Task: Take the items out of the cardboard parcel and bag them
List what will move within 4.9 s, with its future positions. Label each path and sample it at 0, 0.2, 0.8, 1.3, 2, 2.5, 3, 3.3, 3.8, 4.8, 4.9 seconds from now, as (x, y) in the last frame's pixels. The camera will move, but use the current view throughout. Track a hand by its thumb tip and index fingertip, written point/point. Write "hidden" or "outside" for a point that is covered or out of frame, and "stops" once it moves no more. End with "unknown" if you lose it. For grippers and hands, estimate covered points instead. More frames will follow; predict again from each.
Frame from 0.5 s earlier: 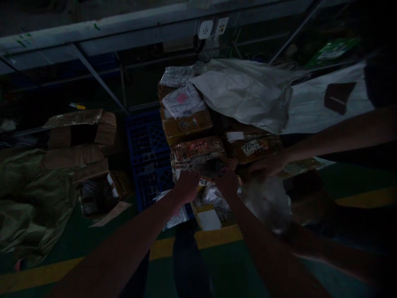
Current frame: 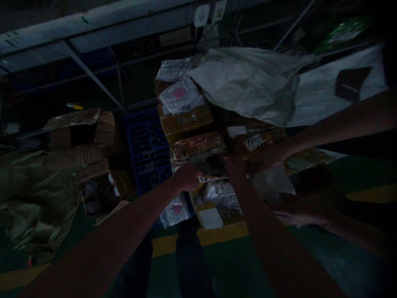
bunch of dark wrapped parts: hidden hidden hidden hidden hidden hidden hidden hidden hidden (213, 160) (224, 156)
left hand: (198, 178)/(199, 175) (198, 176)/(195, 175) (193, 178)/(195, 173) (191, 182)/(192, 176) (192, 178)/(194, 174) (193, 178)/(195, 173) (191, 176)/(194, 173) (185, 178)/(188, 174) (190, 179)/(192, 174) (192, 187)/(192, 177) (192, 187)/(192, 177)
right hand: (222, 158)/(221, 162) (210, 164)/(211, 165) (210, 162)/(207, 162) (207, 167)/(204, 165) (203, 168)/(201, 167) (201, 169)/(198, 168) (199, 170)/(199, 168) (195, 170)/(198, 166) (197, 167)/(195, 165) (209, 160)/(213, 155) (219, 157)/(224, 152)

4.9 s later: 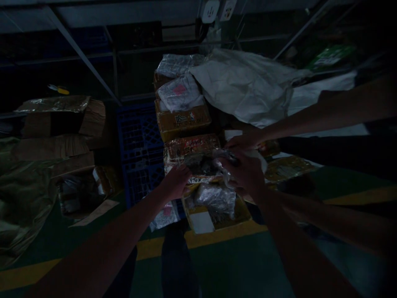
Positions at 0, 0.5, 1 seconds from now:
bunch of dark wrapped parts: (227, 158) (246, 164) hidden
right hand: (222, 159)/(227, 154) (243, 165)/(252, 163) (240, 164)/(236, 160)

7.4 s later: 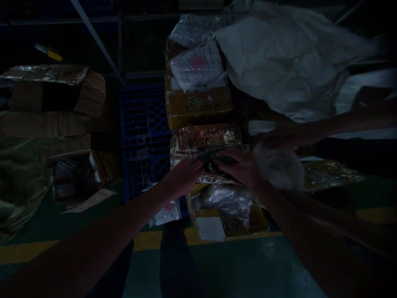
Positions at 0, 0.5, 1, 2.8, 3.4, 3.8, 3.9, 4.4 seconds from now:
translucent white plastic bag: (279, 166) (279, 166) (279, 166) (375, 283) outside outside (290, 274) (266, 257)
bunch of dark wrapped parts: (223, 161) (245, 154) (321, 153) hidden hidden hidden hidden hidden
left hand: (198, 178)/(202, 175) (200, 181)/(204, 177) (202, 182)/(206, 178) (213, 188)/(224, 162) outside/(372, 279) (285, 284)/(270, 246) (270, 270)/(259, 238) (228, 232)/(227, 224)
right hand: (217, 162)/(218, 154) (234, 152)/(240, 147) (309, 144)/(322, 142) outside outside outside/(359, 257) (382, 287)/(347, 239) (239, 161)/(237, 160)

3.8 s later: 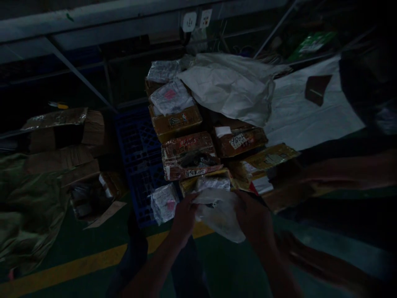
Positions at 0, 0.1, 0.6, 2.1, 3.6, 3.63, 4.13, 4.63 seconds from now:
translucent white plastic bag: (218, 213) (212, 206) (207, 204) (198, 206) (192, 197) (193, 197) (188, 198) (189, 195)
left hand: (200, 205)/(201, 196) (197, 202)/(198, 195) (187, 196)/(189, 194) (179, 191)/(182, 191) (174, 184)/(177, 183) (174, 184)/(177, 183) (170, 183)/(174, 184) (172, 179)/(175, 183)
right hand: (239, 202)/(233, 192) (228, 197)/(227, 186) (197, 162)/(197, 161) (191, 160)/(186, 157) (187, 169)/(183, 162) (187, 169)/(183, 161) (188, 165)/(185, 159) (187, 162)/(184, 159)

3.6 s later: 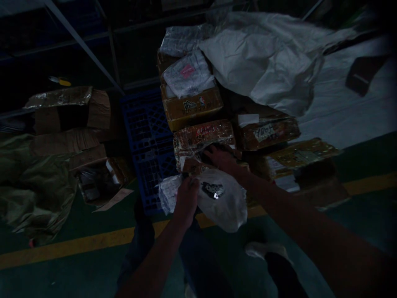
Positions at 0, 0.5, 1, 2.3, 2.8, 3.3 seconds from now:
translucent white plastic bag: (221, 199) (213, 199) (215, 195) (227, 198) (249, 211) (244, 216)
bunch of dark wrapped parts: (208, 154) (207, 154) (207, 152) (259, 198) (232, 203) hidden
left hand: (198, 181)/(200, 179) (192, 180)/(195, 181) (195, 174)/(197, 179) (206, 177)/(208, 181) (222, 196)/(224, 197) (229, 211)/(228, 209)
right hand: (207, 162)/(203, 152) (209, 157)/(205, 149) (208, 153)/(204, 150) (243, 191)/(235, 188) (237, 199)/(235, 198) (249, 201)/(246, 211)

